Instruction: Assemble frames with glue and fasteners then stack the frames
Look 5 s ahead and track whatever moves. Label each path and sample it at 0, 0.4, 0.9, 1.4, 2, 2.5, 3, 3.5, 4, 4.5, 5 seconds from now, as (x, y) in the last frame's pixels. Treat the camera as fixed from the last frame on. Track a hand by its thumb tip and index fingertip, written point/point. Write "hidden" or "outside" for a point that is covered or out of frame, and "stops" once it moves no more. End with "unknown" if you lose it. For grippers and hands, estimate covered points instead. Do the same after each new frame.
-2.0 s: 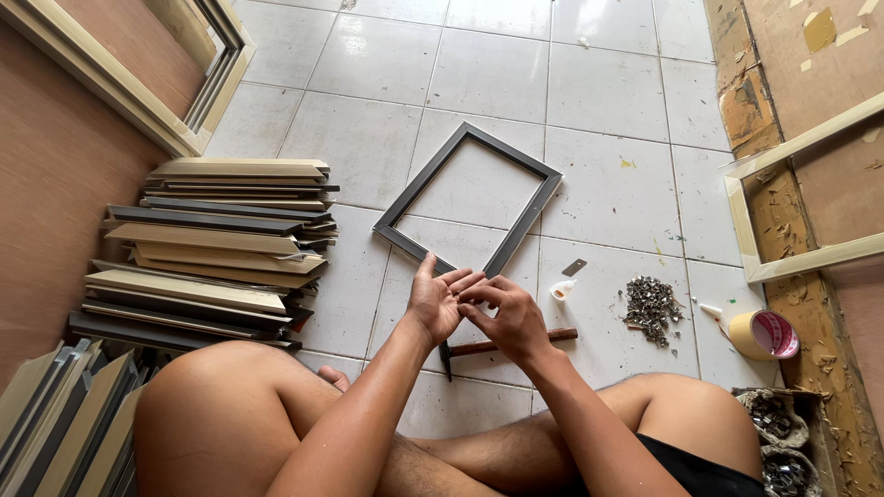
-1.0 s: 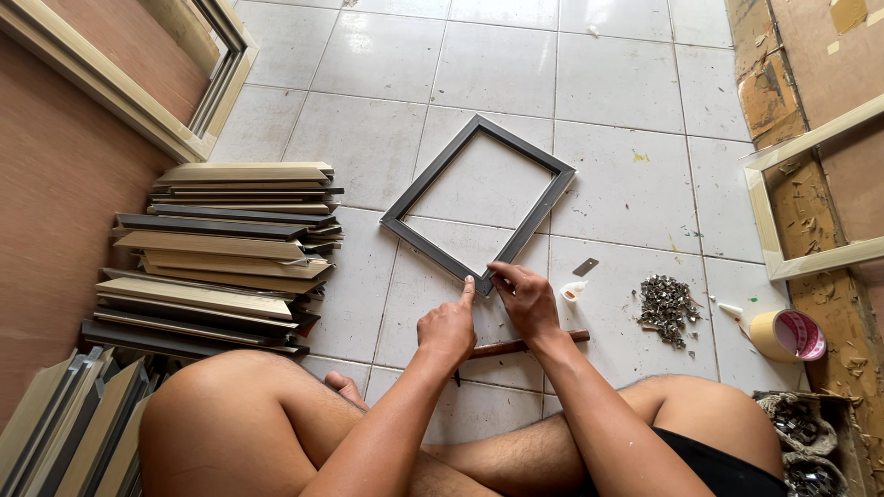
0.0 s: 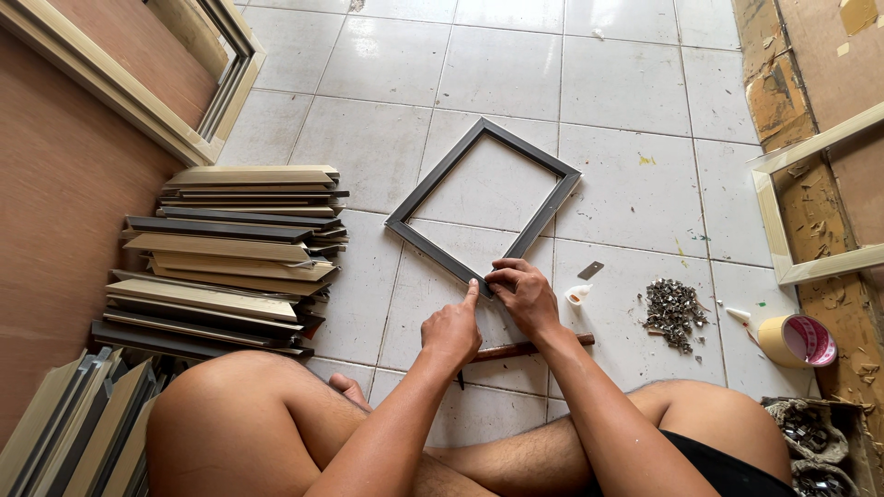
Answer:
wooden-handled hammer: (521, 349) (521, 349) (536, 346) (535, 306) (536, 303) (527, 308) (529, 303) (531, 296) (519, 305) (521, 309) (498, 359)
left hand: (465, 324)/(473, 283) (464, 323)/(469, 283) (454, 311)/(448, 278) (470, 334)/(487, 296) (471, 336)/(491, 299) (471, 335)/(492, 298) (470, 337)/(491, 298) (471, 339)/(492, 299) (472, 336)/(493, 301) (476, 335)/(493, 300) (431, 250)/(473, 262)
right hand: (492, 286)/(485, 280) (499, 284)/(500, 270) (497, 346)/(502, 331) (525, 308)/(524, 287) (524, 305)/(523, 269) (516, 312)/(509, 275) (517, 307)/(510, 268) (518, 298)/(520, 261) (509, 304)/(499, 269) (515, 301)/(509, 280) (490, 293)/(490, 305)

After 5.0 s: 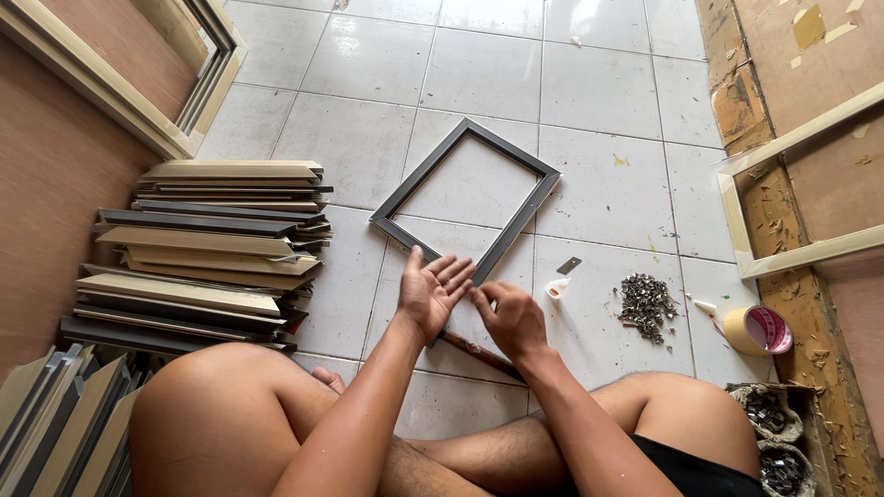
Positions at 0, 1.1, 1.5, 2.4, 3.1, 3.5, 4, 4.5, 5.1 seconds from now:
wooden-handled hammer: (478, 352) (478, 352) (478, 352) (478, 352) (478, 352) (478, 352) (478, 352) (478, 352) (530, 338)
left hand: (416, 245)/(456, 257) (433, 240)/(463, 264) (427, 239)/(462, 263) (462, 275)/(466, 259) (462, 276)/(463, 260) (448, 270)/(453, 255) (443, 270)/(442, 259) (438, 281)/(438, 268) (433, 316)/(439, 289)
right hand: (474, 286)/(473, 298) (466, 279)/(464, 274) (469, 274)/(466, 268) (467, 263)/(475, 259) (475, 274)/(470, 267) (481, 277)/(476, 272) (475, 282)/(471, 277) (479, 279)/(477, 260) (497, 315)/(492, 306)

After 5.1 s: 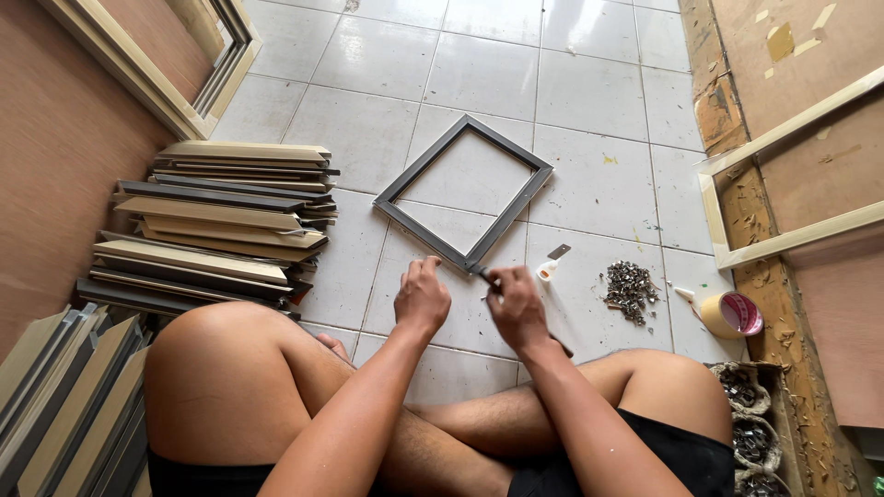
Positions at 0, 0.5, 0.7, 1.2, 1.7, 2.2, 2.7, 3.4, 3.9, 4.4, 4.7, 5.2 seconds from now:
grey and cream picture frame: (464, 192) (464, 192) (464, 192) (464, 192) (464, 192) (464, 192) (457, 195) (448, 211) (436, 198) (471, 146) (635, 91) (848, 138)
wooden-handled hammer: (522, 308) (504, 272) (500, 280) (508, 269) (499, 280) (512, 283) (480, 341) stops
left hand: (433, 287)/(439, 263) (448, 312)/(469, 273) (449, 312)/(471, 271) (454, 307)/(472, 272) (451, 307)/(470, 273) (454, 309)/(469, 273) (471, 262)/(463, 240) (393, 245)/(401, 239) (462, 255)/(486, 234) (491, 74)/(487, 50) (635, 10)/outside (779, 172)/(781, 106)
right hand: (492, 288)/(488, 279) (496, 269)/(490, 242) (492, 276)/(485, 249) (497, 265)/(499, 232) (489, 272)/(482, 244) (498, 266)/(497, 266) (481, 268)/(476, 288) (517, 238)/(503, 249) (518, 245)/(495, 251) (568, 182)/(594, 161) (724, 131)/(714, 139) (877, 156)/(864, 173)

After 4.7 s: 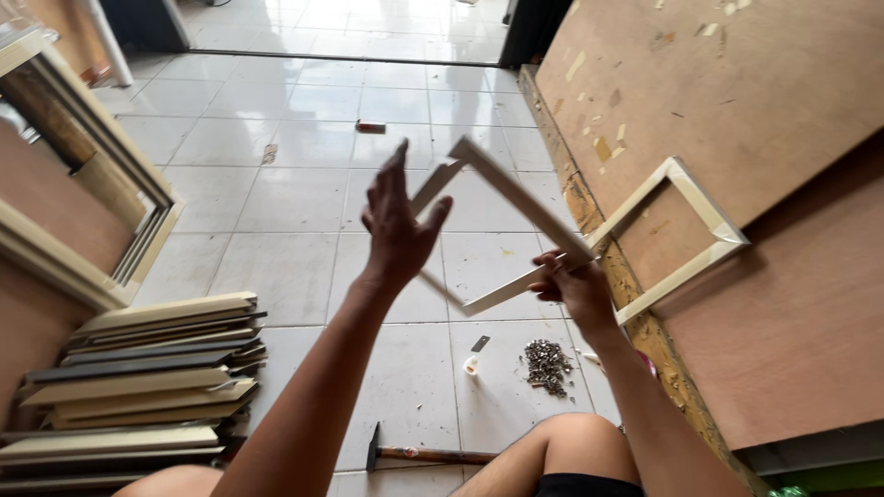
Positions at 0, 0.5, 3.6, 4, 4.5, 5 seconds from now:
grey and cream picture frame: (486, 228) (650, 227) (547, 285) (547, 285) hidden hidden
left hand: (447, 205)/(406, 142) (593, 276)/(581, 229) (244, 496)/(215, 476) outside/(213, 484) (40, 433)/(68, 434) (102, 418)/(124, 426)
right hand: (549, 253)/(546, 257) (665, 241)/(665, 252) (503, 430)/(508, 398) (200, 395)/(186, 359) (163, 422)/(134, 397) (188, 417)/(168, 384)

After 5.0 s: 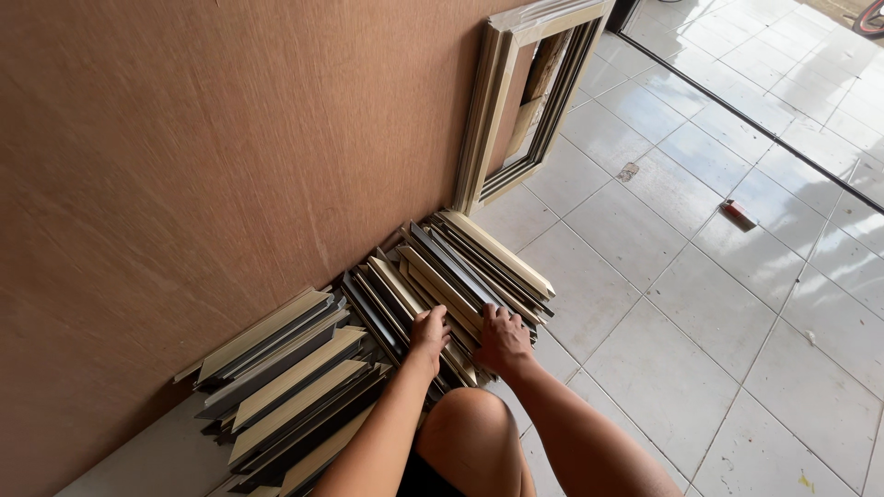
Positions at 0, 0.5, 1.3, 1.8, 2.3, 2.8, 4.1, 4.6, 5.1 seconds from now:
long cream moulding strip: (445, 290) (442, 272) (394, 340) (386, 382) (383, 386) (377, 379) outside outside (662, 471)
long cream moulding strip: hidden (417, 271) (406, 356) (389, 400) (385, 404) (380, 397) outside outside outside
short cream moulding strip: hidden hidden hidden hidden (292, 388) (321, 345) outside outside outside
short grey-backed moulding strip: hidden hidden hidden hidden hidden (330, 352) outside outside outside
left hand: (446, 303)/(439, 311) (458, 293)/(437, 302) (356, 432)/(354, 388) (296, 392)/(297, 378) (306, 402)/(313, 393) (315, 374)/(314, 374) outside outside/(578, 487) (651, 471)/(667, 449)
right hand: (485, 355)/(487, 316) (438, 344)/(453, 335) (331, 354)/(342, 355) (365, 379)/(364, 378) (358, 382)/(364, 380) (351, 377)/(355, 378) outside outside outside

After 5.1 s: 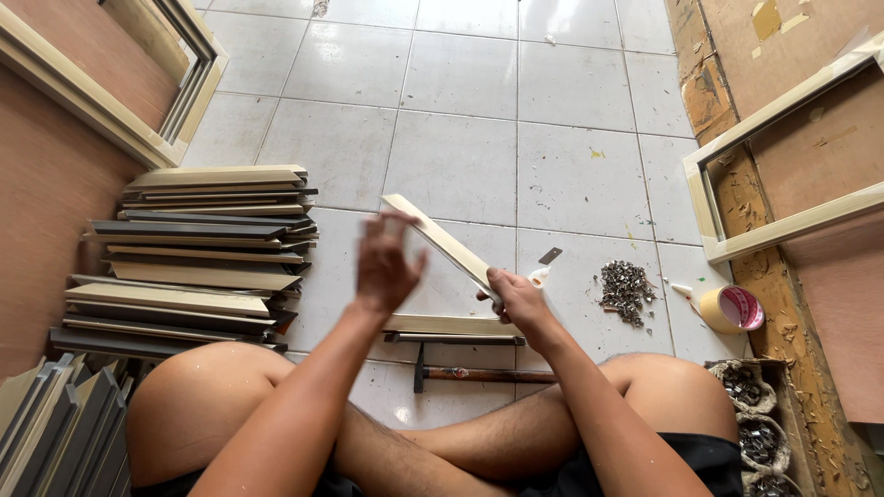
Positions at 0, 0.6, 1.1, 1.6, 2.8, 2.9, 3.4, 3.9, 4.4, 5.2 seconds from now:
long cream moulding strip: (445, 244) (408, 238) (402, 239) (398, 237) (388, 234) stops
short cream moulding strip: (450, 324) (450, 324) (450, 324) (445, 326) (440, 311) (442, 316) (425, 255) (419, 250) (433, 260) (496, 217)
left hand: (422, 253)/(418, 225) (471, 282)/(466, 277) (442, 250)/(436, 252) (445, 270)/(445, 258) (439, 307)/(436, 308) (433, 307)/(430, 309) (466, 268)/(454, 273) (431, 241)/(433, 241) (445, 254)/(447, 254) (450, 289)/(464, 270)
right hand: (487, 268)/(477, 282) (479, 258)/(466, 266) (463, 276)/(462, 260) (461, 327)/(463, 311) (456, 362)/(459, 340) (461, 360)/(468, 346) (445, 297)/(446, 281) (454, 311)/(458, 292) (452, 285)/(469, 272) (480, 254)/(493, 253)

